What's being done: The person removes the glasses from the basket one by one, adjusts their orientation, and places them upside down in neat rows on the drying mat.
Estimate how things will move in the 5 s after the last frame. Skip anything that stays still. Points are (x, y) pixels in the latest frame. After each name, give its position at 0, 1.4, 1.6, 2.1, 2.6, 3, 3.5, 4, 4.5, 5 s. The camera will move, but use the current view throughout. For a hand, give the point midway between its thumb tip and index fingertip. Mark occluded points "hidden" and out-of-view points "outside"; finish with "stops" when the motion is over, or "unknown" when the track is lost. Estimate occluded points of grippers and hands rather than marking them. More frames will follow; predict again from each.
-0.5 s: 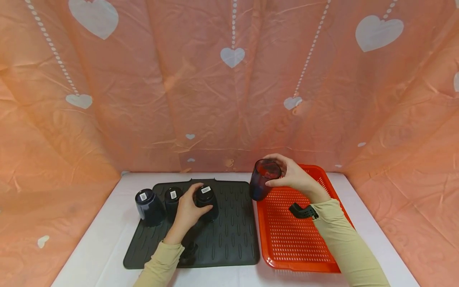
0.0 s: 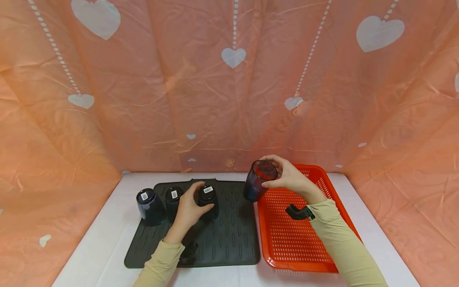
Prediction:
dark translucent drinking glass: (259, 181) (252, 177) (251, 177) (248, 177) stops
left hand: (206, 194) (223, 187) (225, 186) (233, 184) (238, 184) (239, 185) (239, 186) (236, 185) (232, 183) (230, 182)

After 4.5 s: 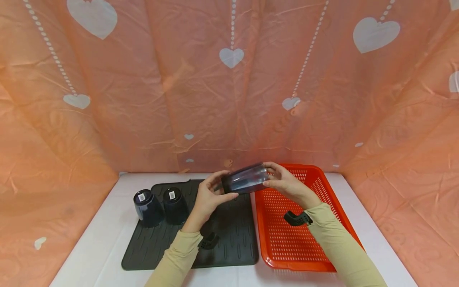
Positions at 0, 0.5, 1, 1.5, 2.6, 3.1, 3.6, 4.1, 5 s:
dark translucent drinking glass: (245, 179) (245, 180) (244, 181) (240, 182) (227, 181) (229, 184) (232, 191) (233, 198) (235, 201)
left hand: (230, 183) (228, 182) (227, 181) (224, 179) (213, 178) (218, 180) (226, 186) (233, 191) (235, 192)
right hand: (258, 174) (257, 178) (257, 180) (256, 177) (280, 172) (287, 171) (289, 174) stops

